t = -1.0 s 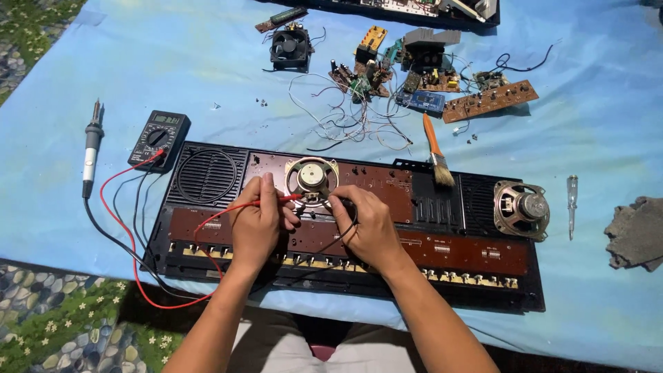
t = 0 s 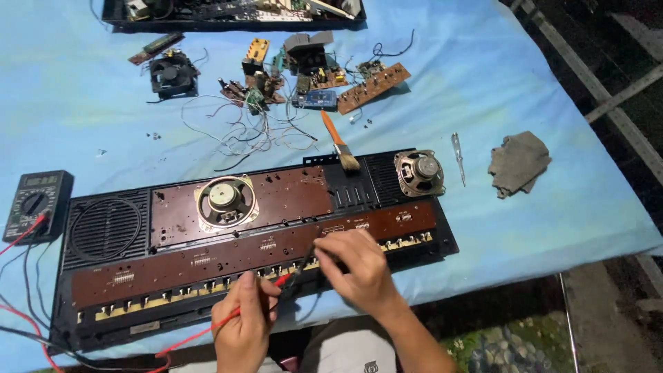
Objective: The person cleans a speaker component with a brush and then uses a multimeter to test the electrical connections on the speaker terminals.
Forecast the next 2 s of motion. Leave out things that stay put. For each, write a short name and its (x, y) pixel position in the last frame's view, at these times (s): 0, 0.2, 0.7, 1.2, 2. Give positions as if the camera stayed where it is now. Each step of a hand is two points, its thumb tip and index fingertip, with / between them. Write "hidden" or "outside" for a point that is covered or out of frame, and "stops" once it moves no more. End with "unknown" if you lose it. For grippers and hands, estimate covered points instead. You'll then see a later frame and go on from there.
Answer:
speaker with grey magnet: (420, 172) (420, 172) (425, 162) (320, 190) (314, 189)
red multimeter probe: (271, 286) (275, 295) (275, 307) (281, 311) (288, 306)
left hand: (247, 278)/(276, 296) (255, 287)/(277, 300) (257, 299)/(283, 314) (268, 301)/(290, 318) (278, 294)/(298, 311)
right hand: (318, 253)/(317, 243) (396, 204)/(404, 185) (424, 168)/(441, 150) (320, 194)/(334, 173) (312, 200)/(325, 168)

